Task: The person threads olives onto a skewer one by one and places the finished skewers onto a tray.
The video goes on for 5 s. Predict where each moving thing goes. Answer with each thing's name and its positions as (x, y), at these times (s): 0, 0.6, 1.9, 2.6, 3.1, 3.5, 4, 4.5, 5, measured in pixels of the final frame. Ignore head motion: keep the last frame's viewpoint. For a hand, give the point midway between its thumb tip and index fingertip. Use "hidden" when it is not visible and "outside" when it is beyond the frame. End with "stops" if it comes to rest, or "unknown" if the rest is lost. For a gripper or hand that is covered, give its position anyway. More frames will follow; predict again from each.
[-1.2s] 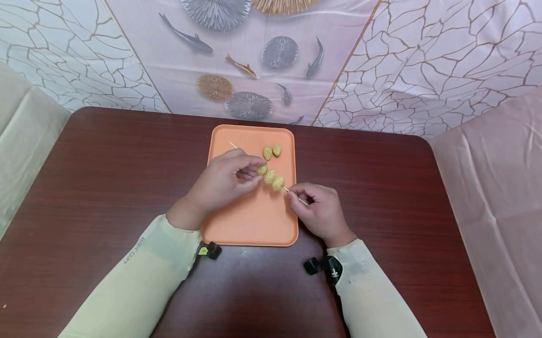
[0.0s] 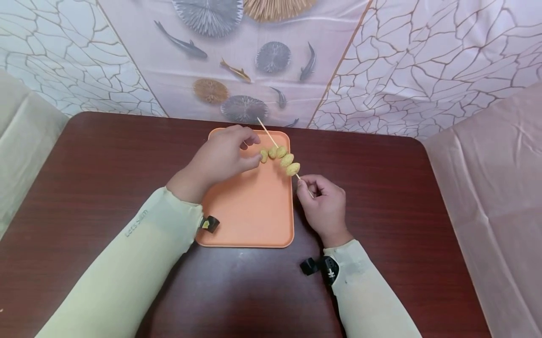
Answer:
wooden skewer with green olives: (286, 161) (288, 159) (282, 165) (271, 172) (267, 177) stops
green olive: (263, 156) (263, 154) (248, 155) (225, 146) (219, 143) (220, 143) (221, 145) (222, 148) (231, 154)
left hand: (264, 151) (271, 156) (256, 155) (233, 145) (228, 141) (229, 142) (230, 144) (233, 148) (241, 154)
right hand: (304, 181) (306, 181) (300, 184) (294, 190) (291, 193) stops

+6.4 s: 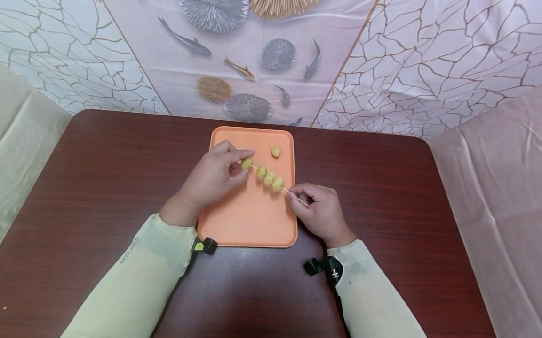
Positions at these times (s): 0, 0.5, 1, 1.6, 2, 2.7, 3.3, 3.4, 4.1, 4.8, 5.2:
wooden skewer with green olives: (269, 178) (269, 178) (269, 178) (268, 178) (266, 179) (274, 173) (299, 156) (300, 156) (299, 155) (290, 161) (279, 170)
green olive: (246, 163) (250, 167) (253, 168) (252, 168) (251, 167) (261, 160) (289, 137) (290, 136) (289, 137) (278, 144) (264, 155)
green olive: (275, 152) (275, 152) (275, 152) (275, 152) (275, 152) (275, 152) (275, 152) (275, 152) (274, 154) (256, 161) (238, 151)
left hand: (255, 163) (259, 165) (261, 167) (261, 167) (259, 166) (268, 160) (278, 150) (280, 149) (282, 153) (265, 164) (246, 154)
right hand: (294, 194) (294, 194) (294, 194) (292, 193) (289, 194) (298, 190) (314, 180) (315, 180) (315, 180) (308, 183) (300, 189)

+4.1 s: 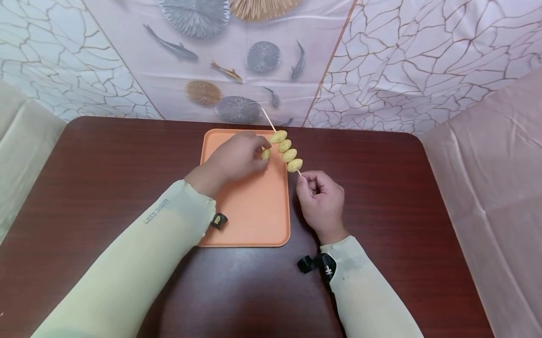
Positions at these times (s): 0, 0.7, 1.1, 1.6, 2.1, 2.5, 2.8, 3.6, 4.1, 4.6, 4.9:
wooden skewer with green olives: (289, 155) (281, 161) (270, 170) (262, 176) stops
green olive: (279, 137) (268, 144) (255, 155) (246, 165) (244, 168) stops
green olive: (265, 154) (246, 162) (228, 153) (212, 145) (211, 145) (213, 146) (213, 144) (217, 148) (222, 153) (226, 155) (228, 155)
left hand: (273, 153) (255, 165) (236, 155) (221, 144) (218, 144) (221, 146) (221, 146) (225, 150) (230, 153) (234, 156) (236, 157)
right hand: (306, 179) (298, 182) (291, 188) (286, 192) stops

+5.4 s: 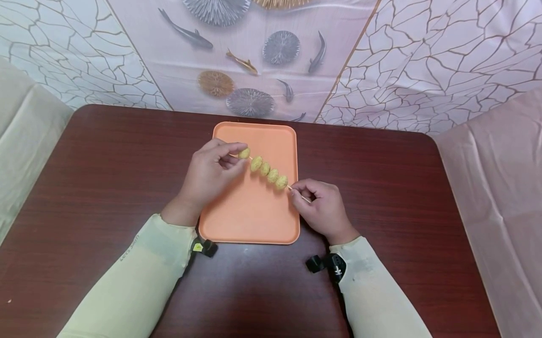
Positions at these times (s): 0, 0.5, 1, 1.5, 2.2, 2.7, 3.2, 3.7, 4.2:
wooden skewer with green olives: (273, 176) (272, 176) (272, 176) (267, 177) (261, 184) (274, 172) (278, 167) stops
green olive: (257, 163) (256, 164) (256, 163) (252, 164) (251, 171) (269, 158) (276, 154) stops
green olive: (244, 153) (247, 155) (248, 156) (246, 157) (246, 163) (268, 150) (277, 146) stops
left hand: (251, 155) (254, 157) (255, 157) (253, 158) (253, 162) (238, 152) stops
right hand: (296, 190) (296, 190) (295, 191) (293, 195) (291, 211) (289, 203) (289, 192) stops

